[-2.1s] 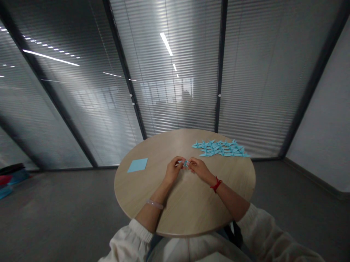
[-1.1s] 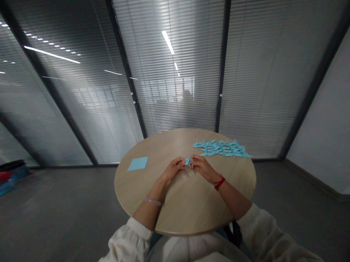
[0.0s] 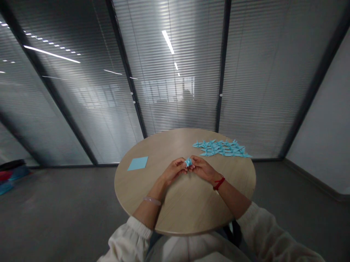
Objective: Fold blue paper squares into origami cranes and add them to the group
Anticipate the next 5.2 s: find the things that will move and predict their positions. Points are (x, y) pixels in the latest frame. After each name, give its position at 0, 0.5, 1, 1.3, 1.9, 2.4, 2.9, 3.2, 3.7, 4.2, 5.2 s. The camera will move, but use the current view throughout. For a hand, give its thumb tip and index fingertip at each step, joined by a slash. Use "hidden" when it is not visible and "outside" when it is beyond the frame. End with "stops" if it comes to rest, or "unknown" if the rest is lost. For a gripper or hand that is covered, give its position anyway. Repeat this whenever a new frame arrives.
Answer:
blue origami crane: (189, 162) (189, 162) (188, 161) (187, 160) (186, 159) (187, 162) (186, 164) (186, 167) stops
left hand: (187, 164)/(187, 166) (186, 164)/(186, 166) (183, 163)/(184, 167) (181, 162)/(180, 167) (180, 161)/(177, 167) (178, 155)/(183, 156) (187, 162)/(188, 164) (188, 165)/(190, 166) (187, 165)/(189, 167) (188, 167)/(188, 170) (188, 164)/(187, 166)

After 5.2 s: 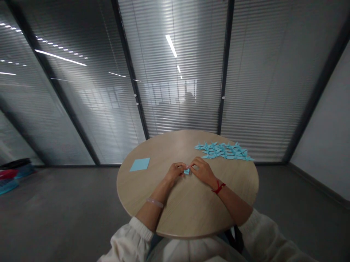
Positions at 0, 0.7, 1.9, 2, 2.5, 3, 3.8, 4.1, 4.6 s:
blue origami crane: (187, 172) (187, 170) (187, 169) (187, 169) (188, 168) (188, 165) stops
left hand: (190, 167)/(188, 169) (190, 165)/(188, 168) (189, 164)/(188, 166) (189, 164)/(188, 166) (189, 164)/(189, 164) (189, 168)/(186, 156) stops
right hand: (190, 167)/(189, 168) (190, 166)/(189, 168) (189, 165)/(190, 168) (190, 165)/(191, 169) (191, 165)/(190, 168) (190, 163)/(191, 159) (190, 162)/(193, 167) (192, 161)/(193, 166) (193, 162)/(194, 164)

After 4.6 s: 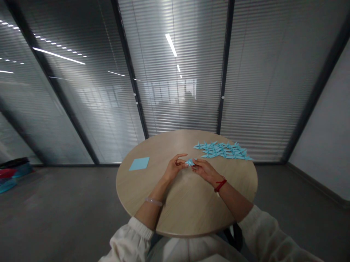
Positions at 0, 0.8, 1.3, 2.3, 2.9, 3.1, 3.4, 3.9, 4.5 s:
blue origami crane: (190, 162) (189, 160) (189, 157) (190, 160) (199, 148) stops
left hand: (189, 165)/(187, 155) (185, 161)/(182, 153) (181, 158)/(180, 153) (180, 160)/(178, 158) (179, 159)/(178, 157) (179, 159)/(179, 157) (180, 160)/(179, 157) (180, 161)/(180, 158) (184, 167)/(182, 161)
right hand: (192, 160)/(193, 163) (194, 159)/(195, 160) (195, 157)/(195, 158) (194, 158)/(195, 163) (200, 146)/(202, 147) (200, 148)/(202, 150) (200, 148)/(202, 150) (200, 148)/(202, 150) (190, 167)/(188, 164)

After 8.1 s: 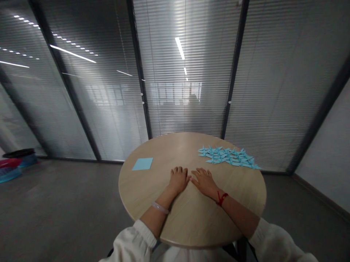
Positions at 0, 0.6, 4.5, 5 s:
left hand: (189, 176)/(187, 169) (189, 166)/(184, 175) (213, 176)/(213, 166) (214, 182)/(212, 185)
right hand: (193, 178)/(193, 173) (192, 180)/(194, 187) unknown

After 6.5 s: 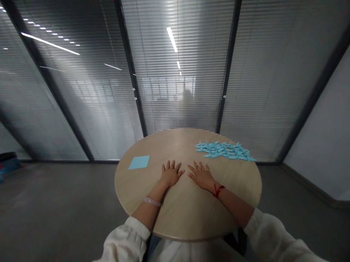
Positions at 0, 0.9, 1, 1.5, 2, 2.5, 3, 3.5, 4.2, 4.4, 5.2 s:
blue paper square: (139, 162) (139, 162) (139, 162) (139, 162) (139, 162) (139, 162) (141, 161) (141, 160) (179, 154) (181, 159) (190, 159)

